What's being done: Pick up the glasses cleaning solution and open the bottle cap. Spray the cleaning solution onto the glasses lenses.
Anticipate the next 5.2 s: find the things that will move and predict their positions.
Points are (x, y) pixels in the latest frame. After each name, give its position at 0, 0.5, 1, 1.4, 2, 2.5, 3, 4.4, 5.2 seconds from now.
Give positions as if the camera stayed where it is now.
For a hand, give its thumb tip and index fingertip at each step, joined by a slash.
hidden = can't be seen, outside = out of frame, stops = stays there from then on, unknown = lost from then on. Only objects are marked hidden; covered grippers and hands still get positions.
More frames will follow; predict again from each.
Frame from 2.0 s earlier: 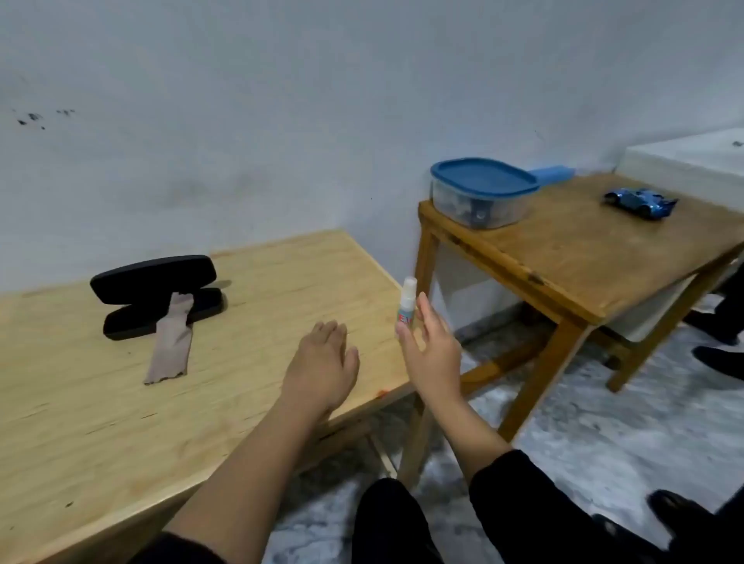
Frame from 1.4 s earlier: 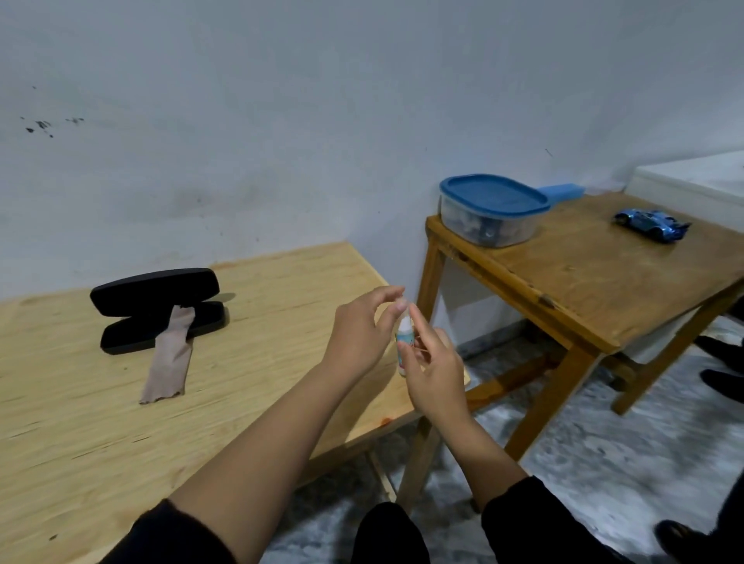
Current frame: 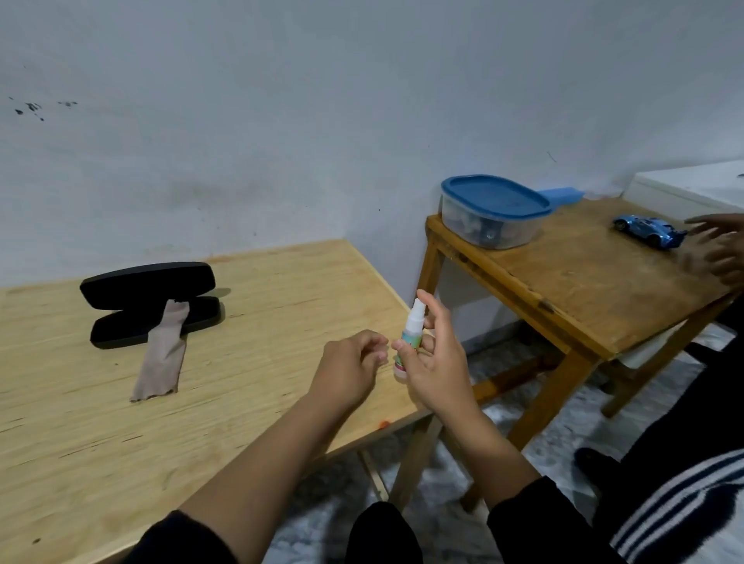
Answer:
small white spray bottle with colorful label: (410, 338) (419, 338) (372, 306) (172, 323) outside outside outside (85, 356) (118, 335)
clear-framed eyeglasses: hidden hidden outside outside outside outside outside (136, 315) (112, 304)
left hand: (383, 349)/(387, 339) (390, 352)/(382, 327) (278, 309)/(256, 295) (2, 339)/outside outside outside outside outside outside
right hand: (395, 340)/(413, 288) (403, 334)/(420, 291) (353, 311)/(363, 265) (140, 322)/(152, 273) outside outside outside (69, 345)/(49, 320) (110, 317)/(102, 295)

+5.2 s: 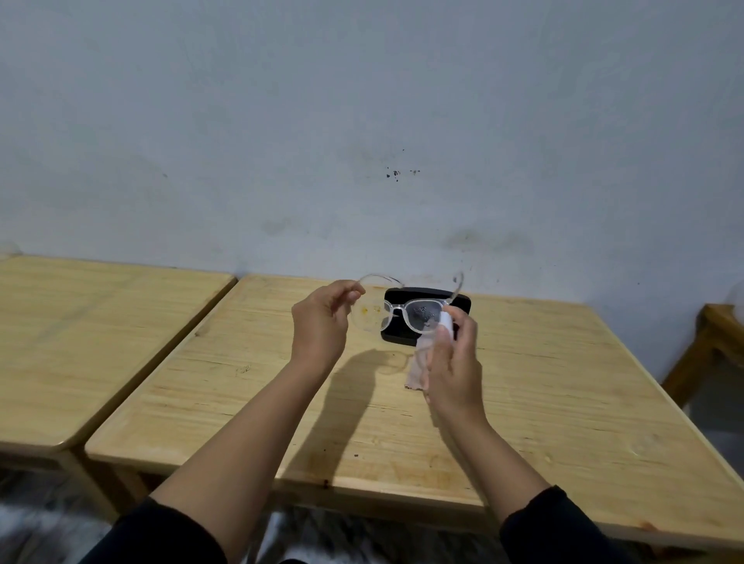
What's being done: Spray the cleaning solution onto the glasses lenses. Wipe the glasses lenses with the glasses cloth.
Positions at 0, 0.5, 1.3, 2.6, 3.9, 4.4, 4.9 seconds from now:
small white spray bottle with colorful label: (443, 337) (436, 351) (479, 353) (707, 457) (695, 455) stops
clear-framed eyeglasses: (396, 310) (398, 296) (408, 299) (551, 344) (348, 312) (334, 320) (341, 326)
left hand: (348, 295)/(363, 292) (344, 284)/(359, 281) (357, 285)/(370, 281) (502, 316)/(512, 313) (298, 303)/(312, 296) (291, 310)/(302, 305) (297, 315)/(307, 309)
right hand: (442, 324)/(438, 306) (442, 318)/(436, 309) (466, 347)/(468, 318) (715, 448)/(725, 410) (441, 367)/(447, 334) (417, 351)/(406, 335) (421, 347)/(423, 354)

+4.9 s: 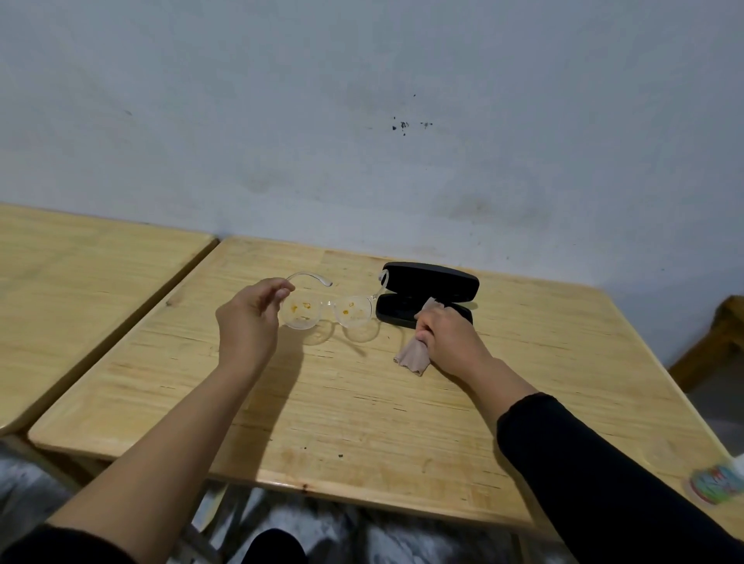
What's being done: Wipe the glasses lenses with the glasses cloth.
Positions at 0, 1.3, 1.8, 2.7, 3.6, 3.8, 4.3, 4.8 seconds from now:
clear-framed eyeglasses: (330, 307) (329, 310) (357, 317) (380, 325) (380, 325) (386, 323) stops
pinkish-beige glasses cloth: (417, 345) (405, 330) (400, 327) (418, 335) (416, 346) (419, 337) (421, 347) (423, 341)
left hand: (280, 291)/(291, 285) (284, 292)/(294, 288) (311, 299)/(322, 294) (322, 313)/(340, 313) (319, 309)/(339, 307) (327, 306)/(346, 308) (332, 309)/(350, 309) (326, 313)/(349, 309)
right hand: (420, 330)/(421, 338) (418, 312)/(417, 318) (409, 316)/(406, 319) (423, 323)/(429, 319) (420, 345)/(409, 332) (426, 334)/(417, 312) (421, 336)/(419, 329) (429, 330)/(425, 304)

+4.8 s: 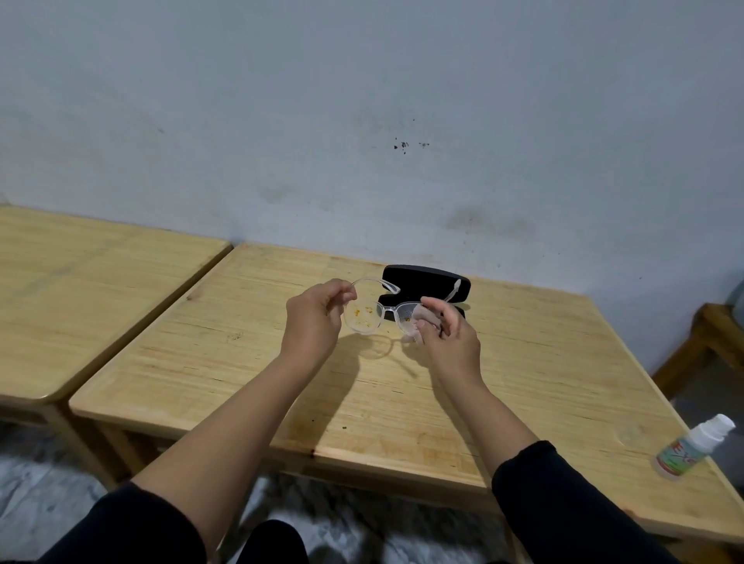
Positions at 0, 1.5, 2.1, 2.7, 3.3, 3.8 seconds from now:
right hand: (424, 320)/(421, 297) (418, 318)/(422, 313) (413, 318)/(412, 312) (420, 327)/(423, 321) (417, 327)/(421, 320) (416, 323)/(414, 311)

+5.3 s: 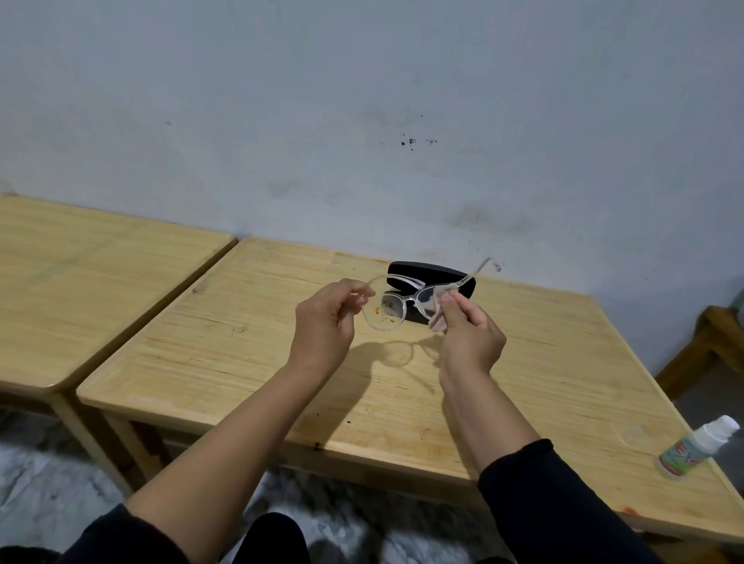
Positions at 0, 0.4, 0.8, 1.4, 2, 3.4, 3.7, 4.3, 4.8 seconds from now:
clear-framed eyeglasses: (409, 302) (411, 303) (394, 304) (403, 307) (400, 308) (405, 305) (396, 309) stops
pinkish-beige glasses cloth: (438, 310) (434, 309) (418, 325) (418, 319) (424, 310) (423, 314) (413, 326) (428, 320) (411, 326)
left hand: (348, 300)/(367, 292) (348, 299)/(370, 294) (332, 292)/(356, 286) (336, 304)/(363, 294) (336, 303)/(359, 298) (336, 307)/(362, 295) (336, 299)/(359, 293) (331, 299)/(352, 294) (336, 296)/(355, 291)
right hand: (444, 292)/(453, 290) (438, 295)/(444, 288) (416, 313)/(410, 304) (420, 310)/(420, 298) (429, 305)/(435, 291) (431, 304)/(433, 292) (408, 315)/(406, 306) (437, 304)/(437, 296) (408, 312)/(406, 303)

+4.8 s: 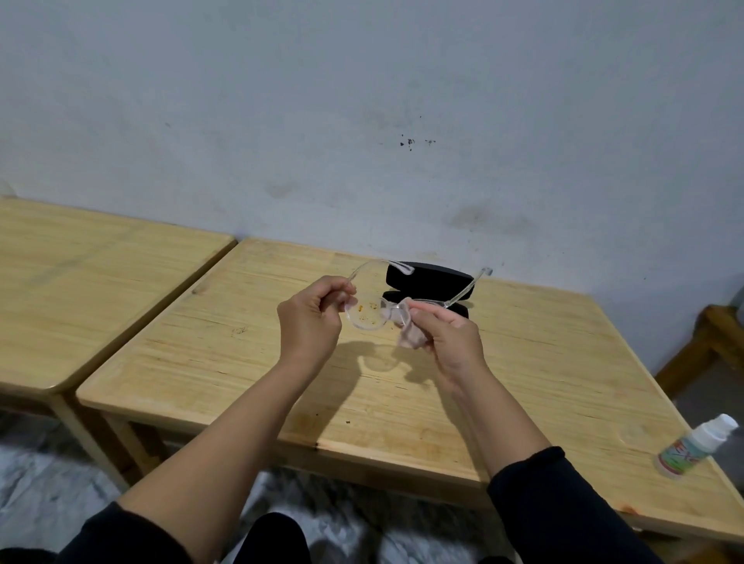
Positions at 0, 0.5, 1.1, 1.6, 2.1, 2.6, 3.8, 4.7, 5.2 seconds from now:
clear-framed eyeglasses: (393, 308) (392, 306) (388, 313) (383, 298) (415, 300) (413, 298) (418, 302) (421, 298) (409, 305)
pinkish-beige glasses cloth: (409, 326) (426, 321) (410, 344) (397, 342) (395, 320) (383, 330) (386, 332) (388, 325) (374, 325)
left hand: (335, 296)/(353, 291) (331, 296)/(348, 293) (333, 293)/(349, 288) (329, 291)/(340, 285) (370, 309)/(379, 304) (363, 312)/(375, 304) (361, 308)/(375, 302) (368, 313)/(380, 309) (353, 313)/(366, 310)
right hand: (407, 312)/(404, 303) (435, 308)/(434, 296) (407, 328)/(401, 321) (403, 333)/(398, 322) (404, 311)/(404, 300) (376, 313)/(375, 301) (381, 316)/(378, 303) (386, 309)/(387, 295) (375, 311)/(381, 298)

